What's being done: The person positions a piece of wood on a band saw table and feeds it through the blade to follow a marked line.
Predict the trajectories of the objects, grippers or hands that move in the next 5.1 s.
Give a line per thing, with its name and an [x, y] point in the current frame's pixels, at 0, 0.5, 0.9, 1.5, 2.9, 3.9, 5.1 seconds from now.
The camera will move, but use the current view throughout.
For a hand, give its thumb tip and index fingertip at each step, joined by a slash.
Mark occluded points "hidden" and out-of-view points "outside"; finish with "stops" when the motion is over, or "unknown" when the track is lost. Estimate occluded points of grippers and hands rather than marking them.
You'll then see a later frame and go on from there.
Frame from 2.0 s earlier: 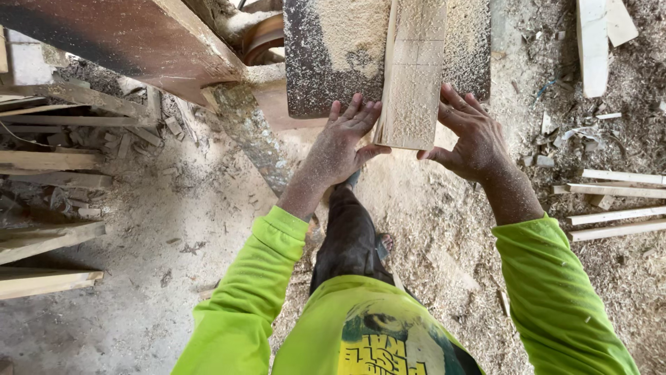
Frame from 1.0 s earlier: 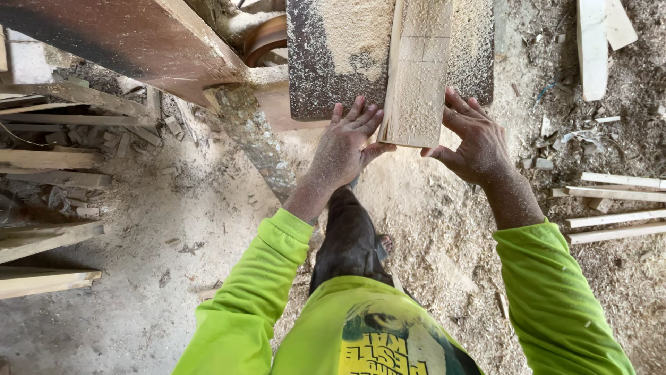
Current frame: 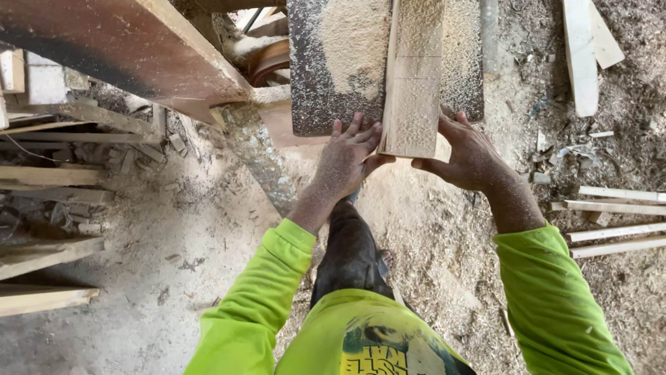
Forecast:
left hand: [392, 162]/[384, 133] [395, 158]/[385, 127] [392, 158]/[386, 130] [396, 155]/[390, 139] [395, 151]/[389, 134] [391, 148]/[387, 119] [380, 136]/[381, 116]
right hand: [411, 166]/[418, 109] [411, 163]/[422, 103] [375, 164]/[456, 96] [387, 143]/[433, 95] [386, 138]/[440, 86] [405, 160]/[439, 94] [415, 141]/[422, 114]

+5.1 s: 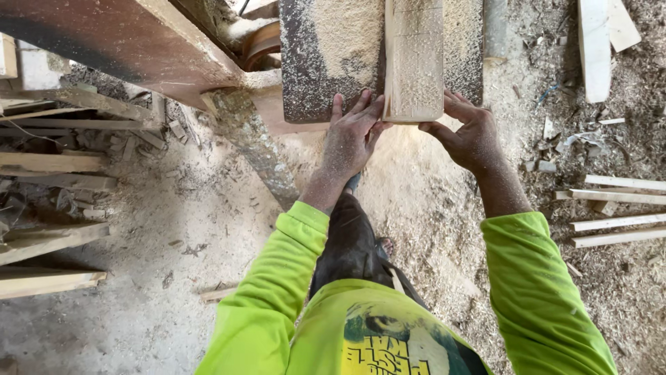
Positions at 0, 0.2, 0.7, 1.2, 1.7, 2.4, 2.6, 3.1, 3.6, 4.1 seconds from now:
light wooden plank: [414, 60] [416, 58] [415, 56] [411, 58] [416, 51] stops
left hand: [384, 122]/[385, 101] [384, 120]/[388, 104] [384, 120]/[383, 100] [381, 119]/[380, 97] [428, 123]/[379, 72] [424, 114]/[380, 71] [425, 109]/[381, 67] [429, 109]/[383, 65] [425, 105]/[385, 62] [429, 105]/[385, 59]
right hand: [420, 126]/[428, 98] [420, 123]/[425, 100] [426, 121]/[427, 105] [425, 120]/[426, 106] [388, 127]/[463, 53] [379, 114]/[449, 61] [377, 117]/[450, 59] [383, 113]/[450, 62] [377, 113]/[454, 56] [377, 111]/[454, 57]

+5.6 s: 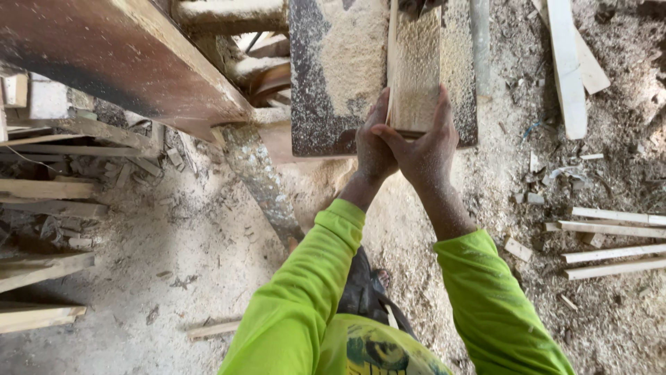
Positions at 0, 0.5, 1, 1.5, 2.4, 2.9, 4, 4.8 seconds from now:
light wooden plank: [414, 68] [425, 23] [418, 30] [417, 33] [405, 44] [404, 48] stops
left hand: [420, 128]/[383, 86] [426, 117]/[390, 76] [420, 123]/[382, 83] [414, 117]/[385, 78] [382, 121]/[376, 84] [380, 111]/[374, 77] [380, 104]/[376, 79] [380, 100]/[377, 82]
right hand: [375, 131]/[442, 84] [389, 134]/[455, 85] [381, 139]/[449, 91] [383, 131]/[447, 87] [417, 123]/[423, 87] [421, 112]/[421, 93] [424, 104]/[420, 91] [423, 100]/[423, 90]

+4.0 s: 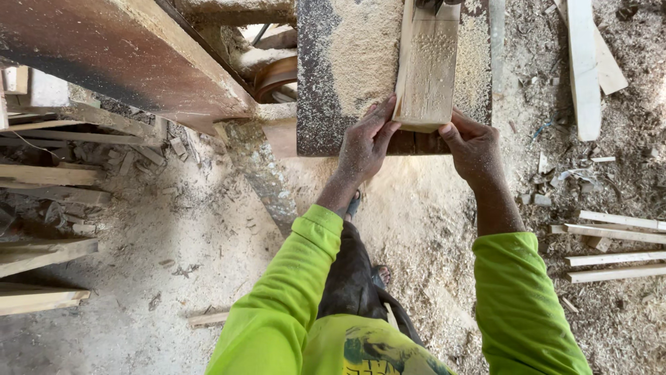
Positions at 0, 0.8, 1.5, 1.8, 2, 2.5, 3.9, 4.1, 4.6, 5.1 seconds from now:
left hand: [397, 121]/[394, 95] [397, 118]/[394, 97] [391, 116]/[390, 94] [392, 114]/[391, 97] [391, 112]/[389, 96] [395, 111]/[391, 94] [395, 107]/[394, 88] [398, 107]/[396, 88] stops
right hand: [444, 124]/[439, 108] [443, 119]/[442, 106] [443, 119]/[434, 120] [442, 115]/[442, 105] [441, 114]/[441, 104] [444, 113]/[443, 104] [446, 107]/[438, 112] [446, 106]/[441, 101] [447, 106]/[446, 102] [453, 105]/[450, 101]

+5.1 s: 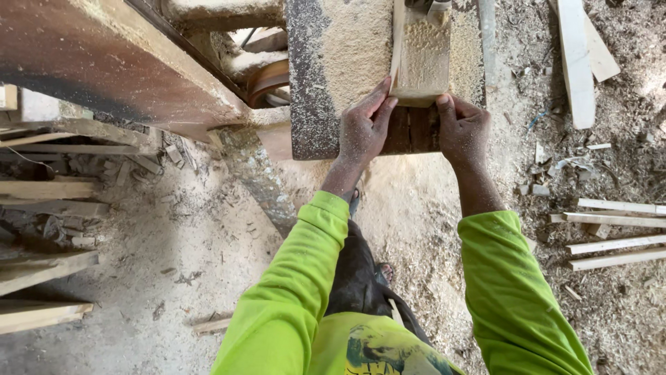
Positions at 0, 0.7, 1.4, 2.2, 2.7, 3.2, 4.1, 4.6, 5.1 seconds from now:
light wooden plank: [421, 53] [431, 44] [434, 44] [439, 44] [435, 42] [438, 42] [437, 42] [432, 42] [431, 40]
left hand: [391, 98]/[388, 79] [393, 99]/[398, 91] [396, 96]/[405, 88] [401, 97]/[409, 88] [397, 95]/[405, 88] [398, 93]/[407, 85] stops
right hand: [444, 94]/[441, 91] [396, 84]/[451, 70] [397, 83]/[450, 68] [401, 81]/[453, 65] [398, 80]/[452, 64] [399, 78]/[452, 61] [399, 78]/[455, 60] stops

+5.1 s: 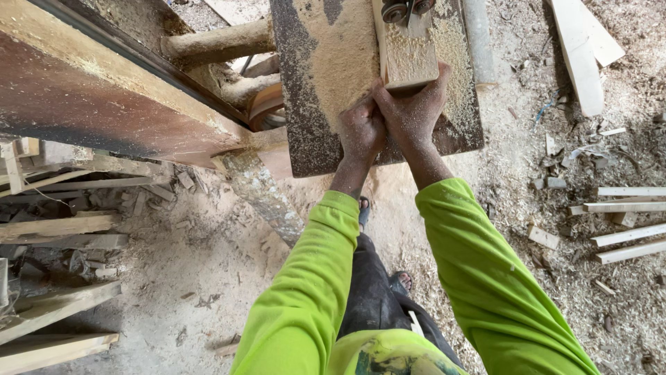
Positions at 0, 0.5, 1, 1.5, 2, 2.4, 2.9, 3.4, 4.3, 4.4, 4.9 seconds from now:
light wooden plank: [407, 49] [399, 42] [397, 49] [394, 53] [396, 41] [392, 45] [392, 43] [395, 45] [399, 44] stops
left hand: [377, 97]/[386, 92] [378, 87]/[374, 73] [376, 86]/[369, 74] [371, 88]/[366, 71] [370, 80]/[367, 68] [371, 80]/[365, 68] [370, 78]/[364, 73] [373, 78]/[369, 69] [369, 79]/[372, 70] [370, 82]/[372, 74] [373, 77]/[376, 71]
right hand: [376, 85]/[433, 61] [421, 85]/[420, 77] [420, 78]/[419, 69] [416, 77]/[419, 71] [418, 70]/[420, 69] [418, 73]/[414, 74] [420, 69]/[419, 71] [422, 69]/[422, 72] [375, 73]/[431, 49] [374, 75]/[430, 50] [373, 70]/[431, 47]

